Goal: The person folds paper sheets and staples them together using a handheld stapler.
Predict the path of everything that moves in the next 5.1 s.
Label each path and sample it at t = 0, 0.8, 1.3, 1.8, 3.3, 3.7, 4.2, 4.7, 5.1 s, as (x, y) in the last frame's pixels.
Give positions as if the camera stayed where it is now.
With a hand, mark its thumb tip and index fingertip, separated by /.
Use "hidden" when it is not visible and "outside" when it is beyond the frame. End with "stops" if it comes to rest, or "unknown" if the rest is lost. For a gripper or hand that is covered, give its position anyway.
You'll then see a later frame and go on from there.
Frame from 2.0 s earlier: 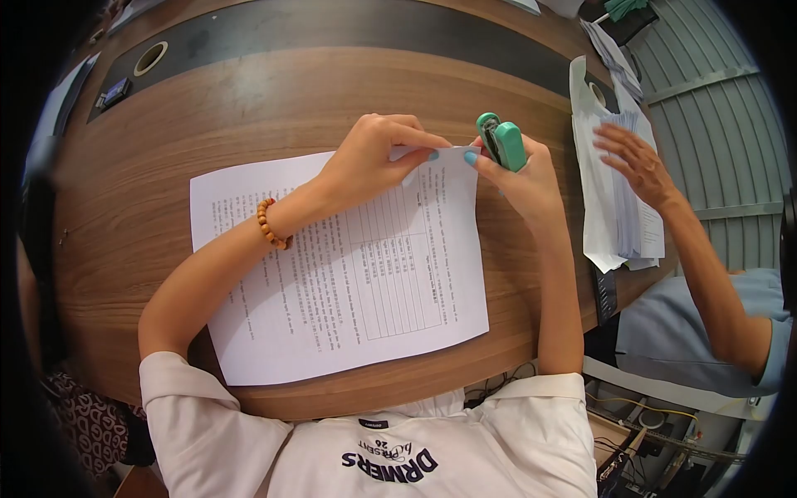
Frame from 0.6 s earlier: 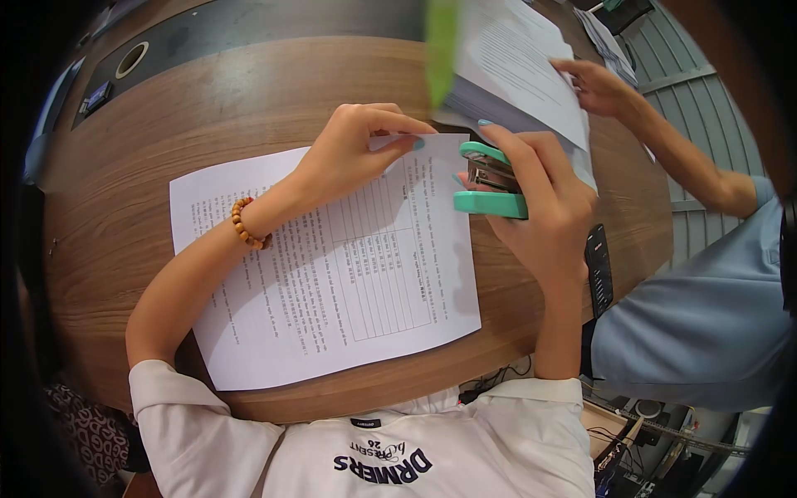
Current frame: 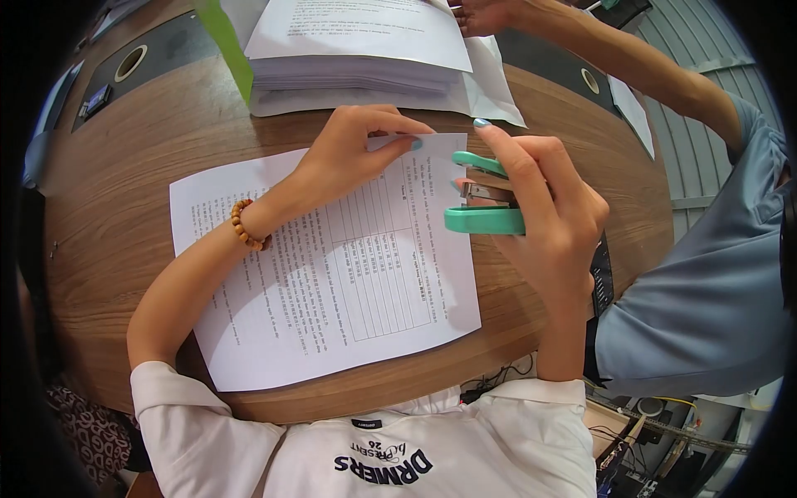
mint green stapler: (486, 195) (513, 189) (486, 200) (479, 195) (543, 213) stops
left hand: (407, 142)/(428, 133) (413, 138)/(439, 106) (495, 200)/(488, 175) (485, 200)/(491, 171) (323, 204)/(339, 196) stops
right hand: (478, 176)/(488, 132) (593, 148)/(502, 168) (586, 151)/(471, 181) (560, 171)/(495, 192) (392, 231)/(399, 227) (386, 229)/(401, 234) (382, 234)/(397, 238) stops

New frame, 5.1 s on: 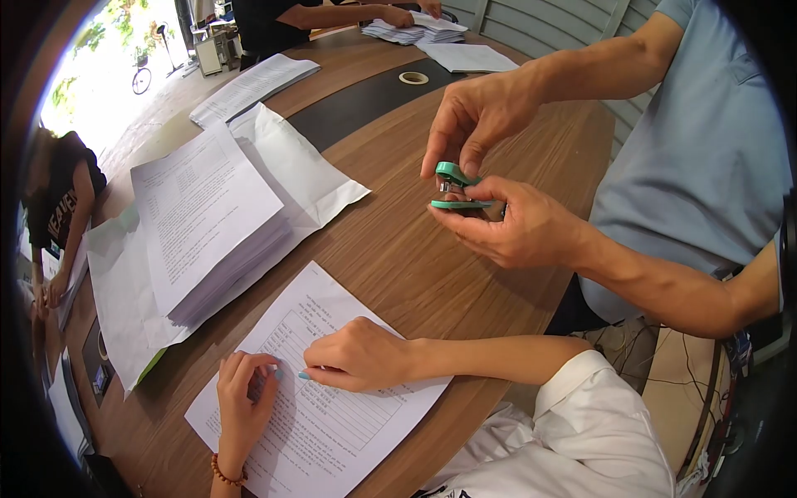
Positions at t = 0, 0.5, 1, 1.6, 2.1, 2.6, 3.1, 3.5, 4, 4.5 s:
left hand: (269, 378)/(271, 367) (269, 379)/(273, 366) (269, 380)/(273, 367) (270, 379)/(271, 366) (270, 379)/(272, 366) (273, 373)/(271, 364) (81, 389)/(75, 386) (94, 406)/(95, 402) (97, 430)/(95, 422) (95, 410)/(96, 402)

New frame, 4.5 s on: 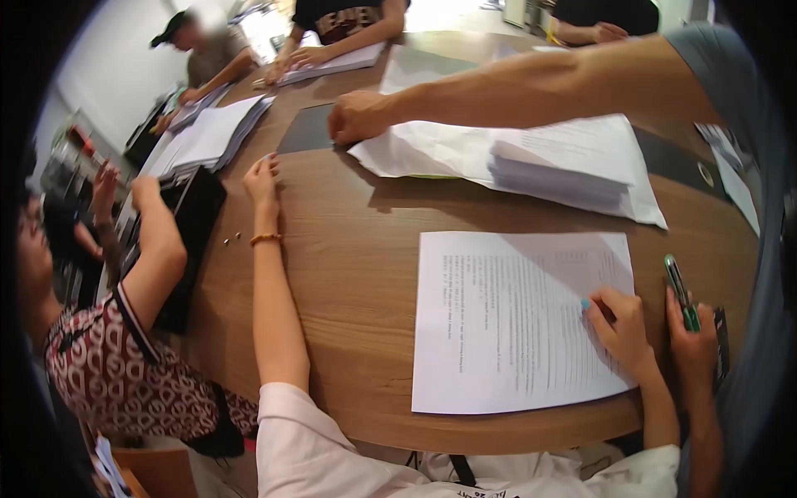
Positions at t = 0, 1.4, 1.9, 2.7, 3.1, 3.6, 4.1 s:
left hand: (266, 154)/(275, 151) (270, 157)/(275, 158) (280, 160)/(283, 160) (284, 152)/(287, 152) (266, 159)/(271, 158) (266, 161)/(270, 160) (254, 152)/(258, 149)
right hand: (589, 303)/(593, 305) (551, 340)/(565, 342) (548, 343)/(557, 339) (546, 318)/(561, 317) (553, 343)/(568, 344) (552, 342)/(568, 342) (675, 287)/(688, 276)

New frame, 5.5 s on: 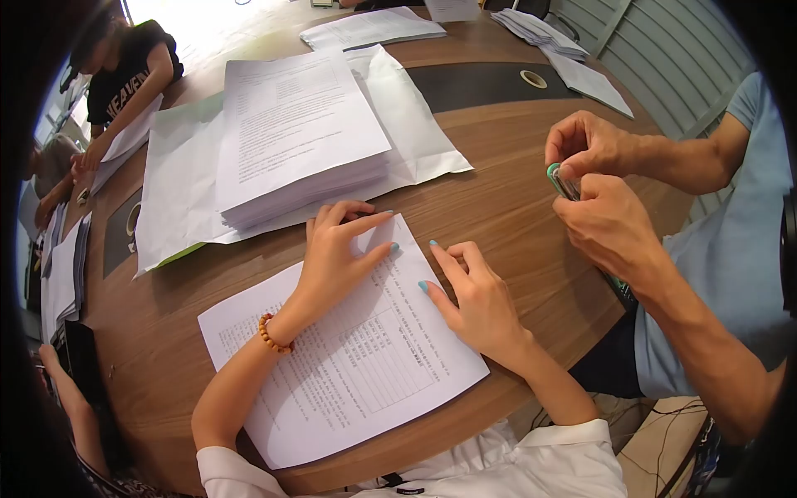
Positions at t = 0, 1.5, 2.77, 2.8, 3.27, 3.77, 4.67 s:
left hand: (384, 249)/(386, 216) outside (374, 240)/(380, 220) (375, 244)/(382, 224) (378, 257)/(391, 240) stops

